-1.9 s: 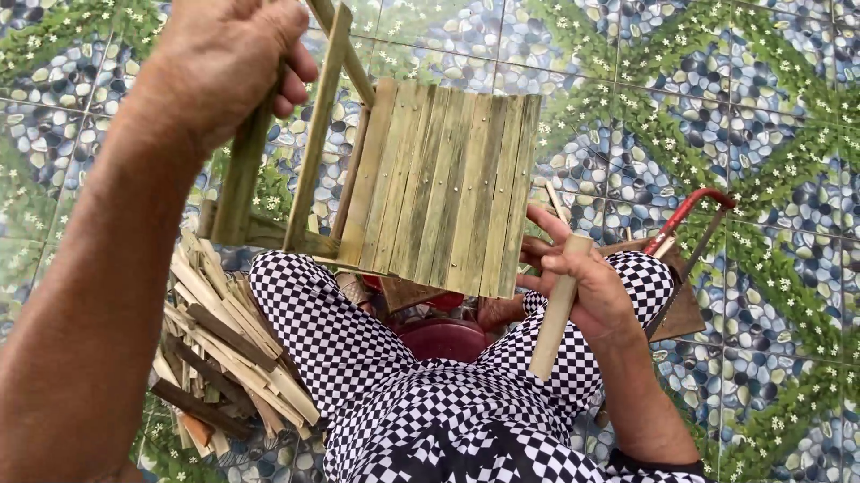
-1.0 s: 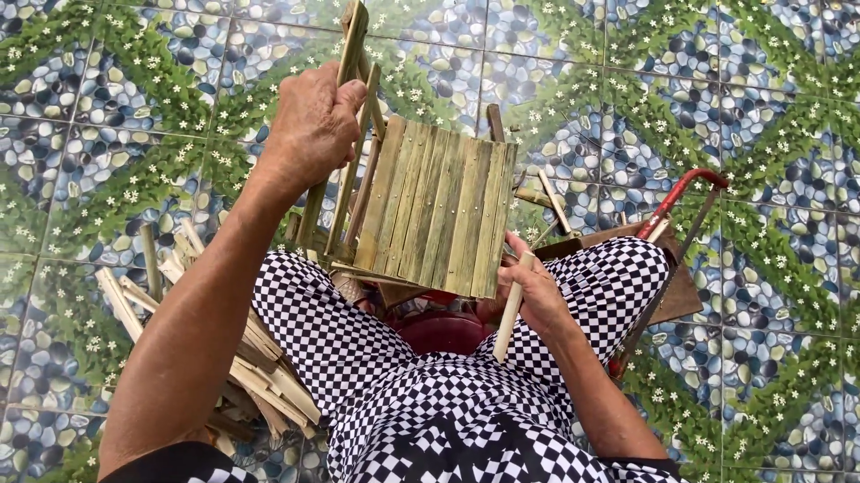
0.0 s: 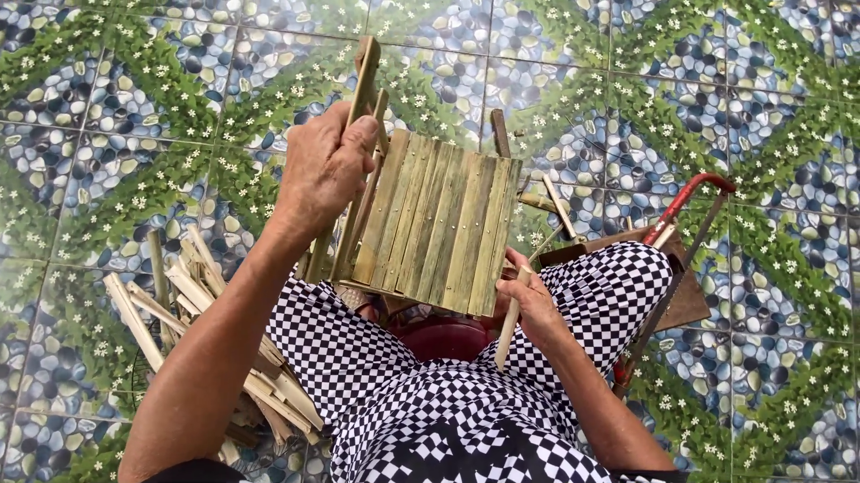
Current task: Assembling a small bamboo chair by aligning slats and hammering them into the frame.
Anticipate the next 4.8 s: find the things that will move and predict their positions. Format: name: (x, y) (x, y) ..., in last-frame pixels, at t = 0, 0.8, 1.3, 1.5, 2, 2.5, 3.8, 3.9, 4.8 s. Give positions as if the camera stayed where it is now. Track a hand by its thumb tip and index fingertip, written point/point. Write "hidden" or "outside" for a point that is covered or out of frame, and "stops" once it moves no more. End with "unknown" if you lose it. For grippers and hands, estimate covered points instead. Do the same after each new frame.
small bamboo chair: (423, 219) (416, 224) (420, 223) (419, 225) (420, 222) (422, 225) (417, 226) (419, 225) (404, 234)
short bamboo slat: (512, 318) (507, 261) (512, 291) (513, 294) (518, 297) (516, 299) (512, 287) (515, 286) (428, 210)
left hand: (371, 117)/(375, 141) (364, 197)/(363, 184) (383, 212)/(373, 198) (375, 213)/(367, 201) (376, 209)/(363, 186) (382, 208)/(369, 205) (391, 219)/(386, 208) (395, 219)/(388, 208) (356, 201)/(350, 183)
right hand: (506, 284)/(508, 250) (493, 228)/(516, 199) (483, 241)/(516, 202) (486, 243)/(518, 203) (480, 246)/(513, 203) (483, 240)/(517, 193) (504, 231)/(500, 232) (509, 227)/(503, 226) (431, 158)/(426, 154)

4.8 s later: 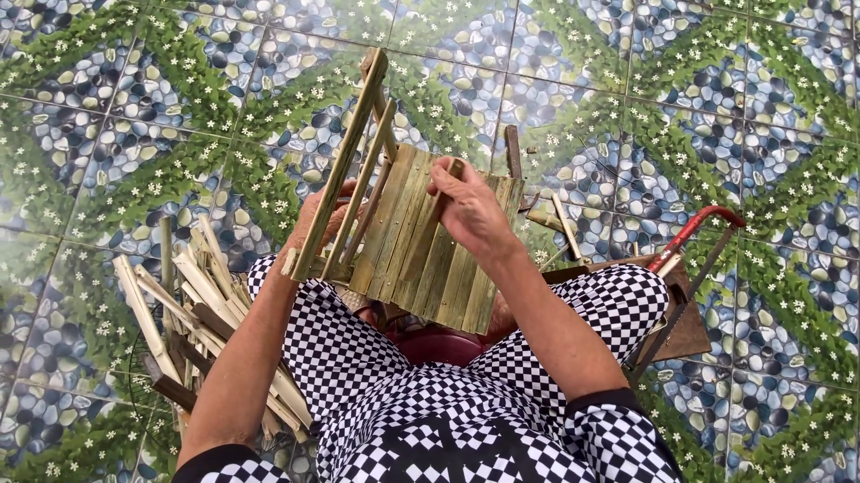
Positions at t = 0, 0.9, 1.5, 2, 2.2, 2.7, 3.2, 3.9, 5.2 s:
short bamboo slat: (435, 217) (372, 216) (376, 215) (379, 211) (376, 216) (377, 216) (379, 218) (378, 215) (384, 220)
left hand: (366, 203)/(361, 185) (369, 199)/(365, 194) (369, 200)/(362, 200) (365, 200)/(357, 200) (371, 201)/(363, 202) (368, 199)/(366, 196) (377, 212)/(374, 195) (370, 204)/(370, 193) (371, 204)/(381, 195)
right hand: (442, 167)/(438, 163) (374, 161)/(377, 156) (405, 173)/(403, 164) (415, 178)/(407, 169) (407, 192)/(388, 172) (403, 202)/(381, 170) (407, 207)/(382, 176) (409, 209)/(382, 175) (510, 236)/(504, 235)

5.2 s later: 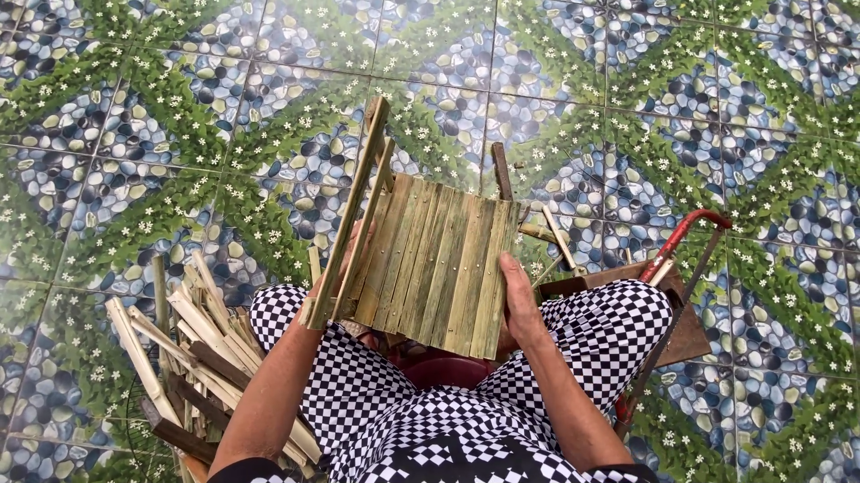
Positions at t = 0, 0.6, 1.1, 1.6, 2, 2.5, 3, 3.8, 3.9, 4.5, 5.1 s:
left hand: (368, 235)/(377, 225) (374, 210)/(382, 226) (387, 214)/(385, 220) (394, 215)/(394, 224) (400, 211)/(398, 237) (389, 212)/(388, 223) (391, 214)/(390, 226) (401, 222)/(395, 228) (398, 223)/(391, 229) (381, 224)/(366, 219) (387, 223)/(375, 220)
right hand: (508, 257)/(501, 256) (500, 259)/(503, 259) (496, 246)/(501, 246) (495, 250)/(497, 251) (495, 259)/(490, 256) (491, 234)/(506, 242) (497, 251)/(499, 250) (481, 236)/(497, 239) (494, 256)/(497, 250) (494, 238)/(518, 245) (492, 239)/(516, 248)

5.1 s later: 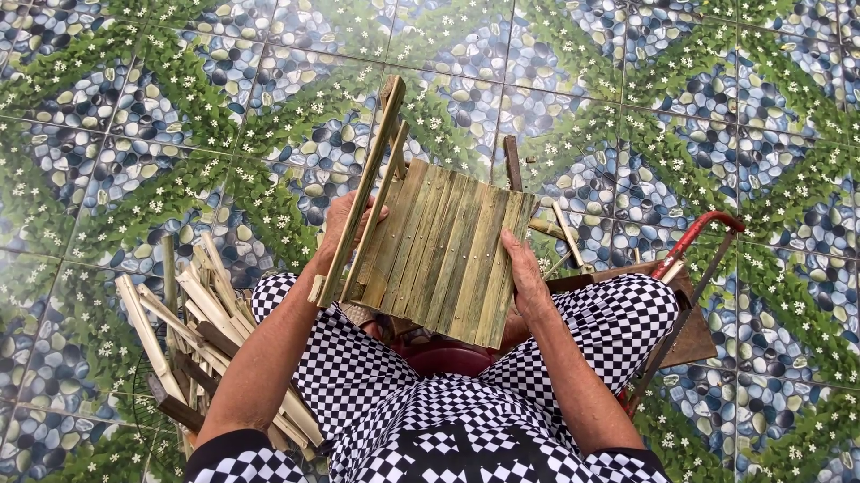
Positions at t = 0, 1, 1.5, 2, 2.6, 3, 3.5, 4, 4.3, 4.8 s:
small bamboo chair: (430, 250) (430, 248) (430, 248) (428, 245) (427, 246) (425, 242) (426, 239) (433, 222) (433, 206) (430, 195)
short bamboo slat: (394, 235) (394, 234) (394, 233) (393, 233) (393, 231) (389, 230) (392, 228) (391, 209) (388, 195) (382, 186)
left hand: (398, 207)/(386, 204) (395, 206)/(387, 206) (399, 197)/(395, 205) (408, 203)/(401, 219) (417, 199)/(399, 228) (403, 207)/(377, 206) (412, 215)/(387, 210) (401, 190)/(380, 197) (416, 174)/(400, 188) (411, 166)/(391, 186)
right hand: (504, 227)/(526, 239) (500, 226)/(499, 225) (509, 249)/(509, 242) (491, 242)/(513, 243) (492, 239)/(501, 235) (516, 248)/(506, 239) (514, 245)/(507, 232) (507, 206)/(521, 218) (506, 171)/(508, 191) (510, 156)/(508, 172)

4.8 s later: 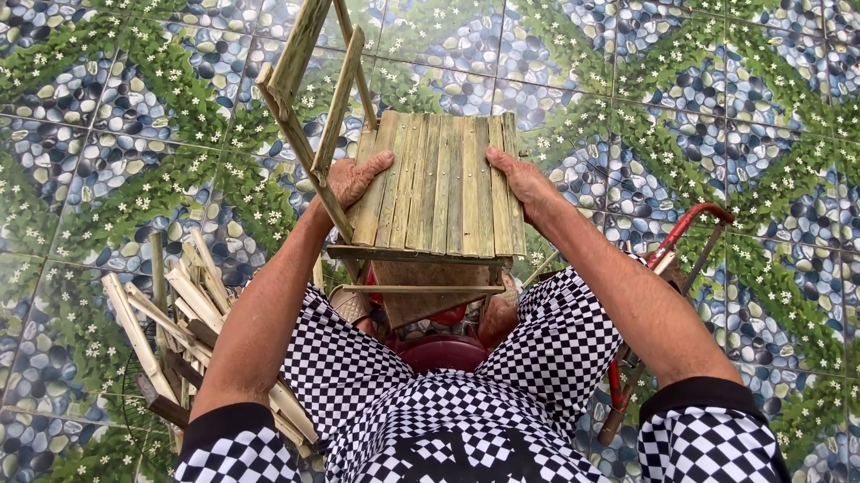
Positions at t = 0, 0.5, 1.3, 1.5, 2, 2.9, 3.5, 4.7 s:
small bamboo chair: (423, 188) (414, 188) (410, 188) (408, 187) (387, 206) (374, 222) (398, 225) (433, 255)
short bamboo slat: (375, 178) (369, 178) (363, 178) (361, 178) (336, 201) (321, 212) (333, 223) hidden
left hand: (404, 157)/(384, 179) (404, 155)/(381, 176) (393, 154)/(375, 175) (391, 154)/(374, 172) (355, 171)/(342, 181) (338, 198)/(317, 181) (341, 233)/(329, 223) (341, 236)/(368, 220)
right hand: (504, 148)/(501, 165) (495, 148)/(492, 164) (483, 148)/(485, 170) (480, 147)/(486, 168) (464, 172)/(506, 179) (505, 212)/(527, 177) (479, 254)/(501, 216) (541, 296)/(532, 269)

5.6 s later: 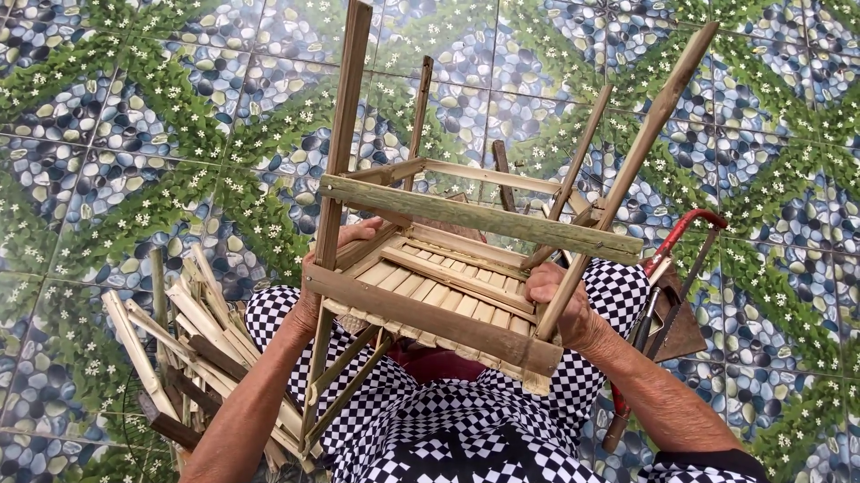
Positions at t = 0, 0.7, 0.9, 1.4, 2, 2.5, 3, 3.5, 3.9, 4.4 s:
small bamboo chair: (437, 268) (437, 274) (437, 275) (422, 266) (410, 270) (410, 271) (409, 235) (409, 227) (398, 228) (396, 225)
left hand: (350, 243)/(373, 231) (337, 249)/(361, 235) (319, 256)/(341, 243) (338, 257)/(364, 240) (337, 264)/(367, 240) (360, 290)/(352, 266) (363, 257)/(361, 226) (361, 251)/(362, 230) (362, 250)/(363, 236) (350, 251)/(349, 234)
right hand: (549, 309)/(532, 298) (544, 312)/(533, 301) (543, 316)/(533, 301) (516, 314)/(518, 291) (487, 334)/(495, 291) (473, 328)/(485, 282) (472, 269)/(494, 224) (464, 237)/(494, 195) (445, 240)/(484, 196) (454, 227)/(487, 194)

